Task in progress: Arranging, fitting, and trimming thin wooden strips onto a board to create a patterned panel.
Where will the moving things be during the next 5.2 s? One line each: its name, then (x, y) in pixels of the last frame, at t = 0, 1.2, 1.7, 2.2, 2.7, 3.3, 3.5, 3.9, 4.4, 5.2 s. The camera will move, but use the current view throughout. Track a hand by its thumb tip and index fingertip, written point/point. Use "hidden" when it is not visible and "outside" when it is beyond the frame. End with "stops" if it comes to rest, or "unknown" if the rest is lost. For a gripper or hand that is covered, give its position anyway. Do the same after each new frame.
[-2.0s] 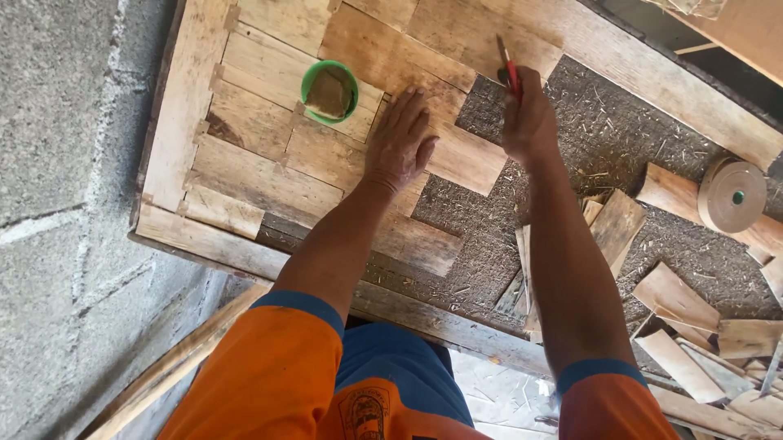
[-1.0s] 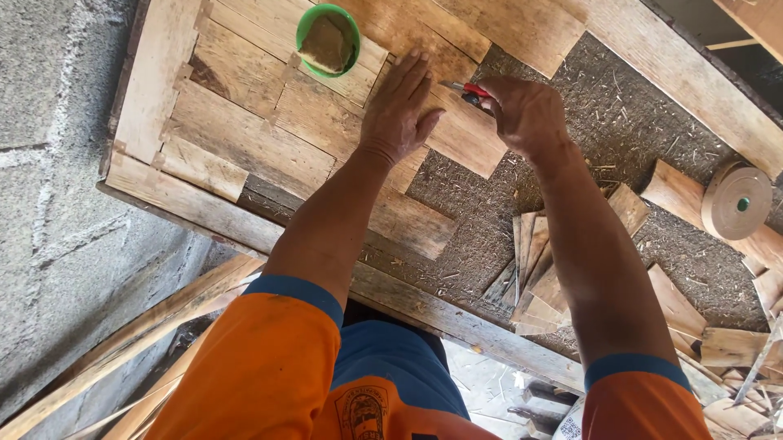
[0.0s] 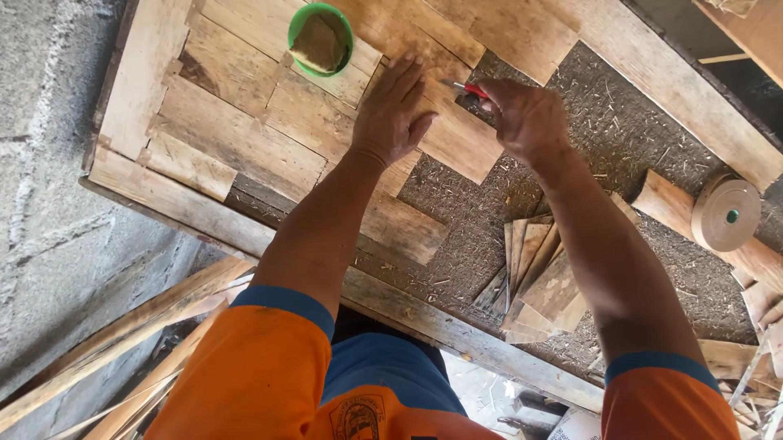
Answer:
red utility knife: (475, 92) (468, 101) (462, 107) (462, 106) (465, 108) (481, 108) (497, 112) (492, 98) (437, 89) (464, 84)
left hand: (436, 111)/(420, 76) (434, 112)/(418, 79) (435, 114)/(417, 80) (435, 115)/(417, 84) (432, 115)/(416, 82) (432, 114)/(415, 84) (431, 116)/(419, 87) (426, 116)/(416, 85) (418, 113)/(409, 83) (416, 112)/(409, 77)
right hand: (493, 96)/(477, 95) (493, 104)/(468, 89) (484, 101)/(458, 95) (491, 111)/(458, 95) (500, 115)/(462, 97) (513, 120)/(478, 105) (524, 127)/(493, 106) (479, 116)/(483, 114) (439, 104)/(451, 101) (447, 100)/(457, 100)

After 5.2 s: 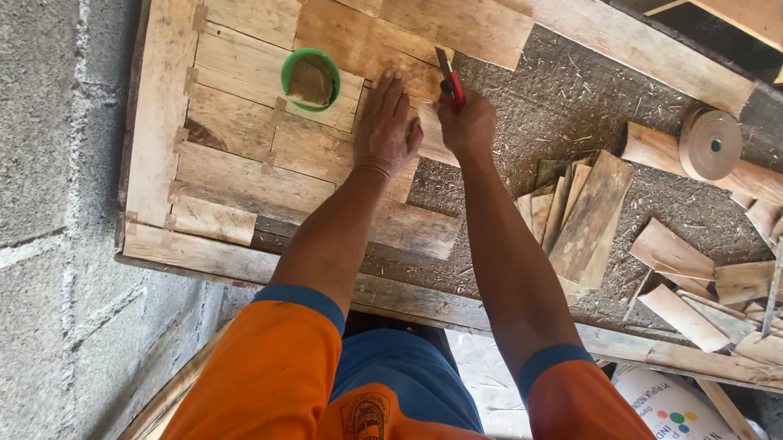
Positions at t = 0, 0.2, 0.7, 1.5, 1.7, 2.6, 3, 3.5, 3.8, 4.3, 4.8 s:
red utility knife: (454, 84) (450, 86) (479, 91) (587, 301) (585, 314) (598, 315) (604, 262) (621, 264) (613, 277) stops
dark mottled wood strip: (591, 216) (591, 216) (591, 216) (591, 216) (591, 216) (591, 216) (591, 216) (591, 216) (591, 216) (573, 216) (568, 221)
left hand: (415, 120)/(402, 91) (414, 116)/(401, 86) (416, 117)/(403, 86) (420, 105)/(411, 81) (422, 105)/(412, 81) (447, 194)/(441, 166) (453, 304)/(451, 291) (463, 314)/(462, 302) (468, 315)/(464, 306) (472, 309)/(459, 295) (474, 305)/(458, 287)
right hand: (440, 103)/(449, 101) (438, 101)/(447, 107) (464, 108)/(468, 112) (569, 295)/(570, 294) (572, 305)/(572, 305) (601, 305)/(600, 305) (596, 276)/(615, 269) (613, 280)/(649, 271) (588, 267)/(631, 260) (537, 265)/(594, 244) (541, 268)/(596, 251)

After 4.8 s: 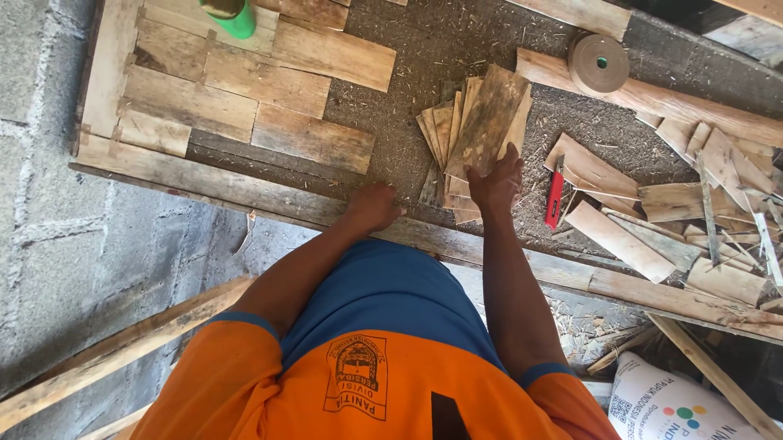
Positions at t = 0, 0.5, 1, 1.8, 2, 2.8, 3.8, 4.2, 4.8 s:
dark mottled wood strip: (488, 122) (483, 117) (497, 51) (389, 15) (383, 14) stops
left hand: (404, 213)/(389, 200) (402, 204)/(391, 192) (380, 157)/(373, 142) (341, 56)/(328, 21) stops
right hand: (467, 171)/(515, 143) (451, 170)/(507, 138) (473, 132)/(514, 95) (442, 35)/outside (439, 37)/outside (435, 42)/(416, 6) (433, 34)/(416, 6) (426, 33)/(414, 6) (421, 51)/(412, 8)

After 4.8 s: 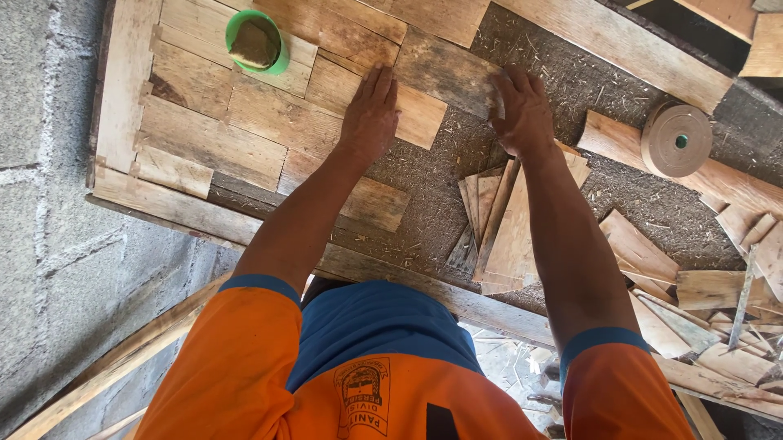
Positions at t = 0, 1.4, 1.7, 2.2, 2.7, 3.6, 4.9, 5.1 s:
dark mottled wood strip: (454, 73) (481, 82) stops
pale wide wood strip: (514, 226) (514, 226) (532, 208) (536, 199) (548, 178) (550, 42) (542, 37) (537, 42)
left hand: (401, 110)/(391, 74) (413, 85)/(402, 66) (468, 46)/(471, 1) (478, 37)/outside (484, 31)/outside (480, 27)/outside (489, 32)/outside (487, 33)/outside
right hand: (491, 122)/(493, 74) (500, 180)/(541, 149) (484, 227)/(545, 209) (490, 226)/(544, 209) (512, 210)/(563, 189) (551, 94)/(570, 27) (547, 73)/(555, 33) (568, 44)/outside

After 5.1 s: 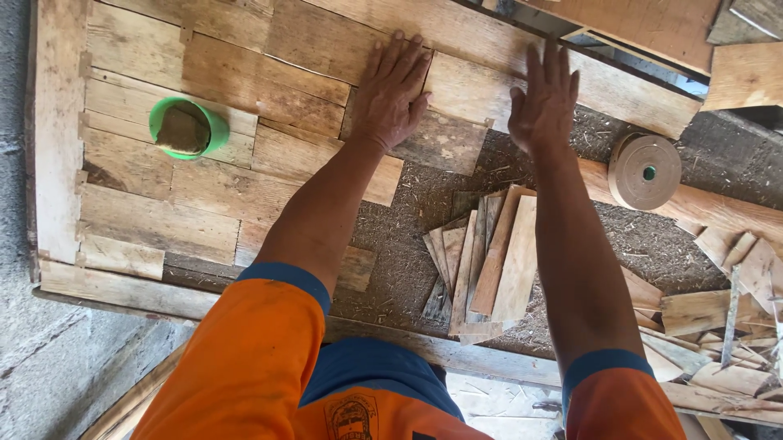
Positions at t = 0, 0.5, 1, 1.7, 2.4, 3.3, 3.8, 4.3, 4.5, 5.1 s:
pale cream wood strip: (517, 259) (517, 259) (517, 259) (517, 259) (517, 259) (517, 259) (530, 306) (544, 308) stops
fanned stack of wood strips: (473, 259) (473, 259) (473, 259) (473, 259) (473, 259) (458, 266) (493, 279) (521, 264) stops
left hand: (432, 90)/(427, 48) (431, 91)/(428, 49) (427, 91)/(440, 61) (429, 91)/(439, 63) (416, 91)/(436, 66) (412, 93)/(434, 64) (418, 81)/(431, 62) (400, 159)/(391, 126) (383, 177)/(370, 142) (384, 176)/(377, 142)
right hand: (516, 89)/(533, 42) (502, 80)/(529, 43) (544, 110)/(567, 95) (542, 121)/(559, 115) (536, 120)/(561, 107) (451, 186)/(478, 164) (449, 233)/(480, 202) (456, 201)/(483, 168) (452, 196)/(483, 161) (454, 202)/(475, 165)

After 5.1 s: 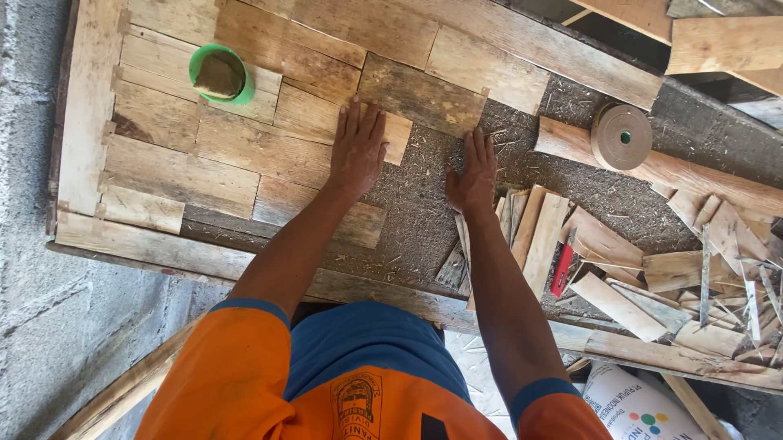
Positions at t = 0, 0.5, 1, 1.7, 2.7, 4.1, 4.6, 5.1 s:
pale cream wood strip: (544, 246) (544, 246) (544, 246) (544, 246) (550, 259) (562, 259) (371, 236) (374, 212)
left hand: (387, 143)/(380, 110) (388, 142)/(379, 108) (378, 144)/(354, 103) (367, 147)/(354, 109) (340, 197)/(325, 167) (327, 200)/(318, 169) (326, 195)/(316, 165) (332, 195)/(318, 164)
right hand: (451, 169)/(471, 132) (451, 170)/(470, 132) (452, 169)/(469, 132) (461, 170)/(472, 132) (505, 269)/(546, 254) (570, 282)/(575, 286) (416, 202)/(417, 195) (411, 183)/(413, 181)

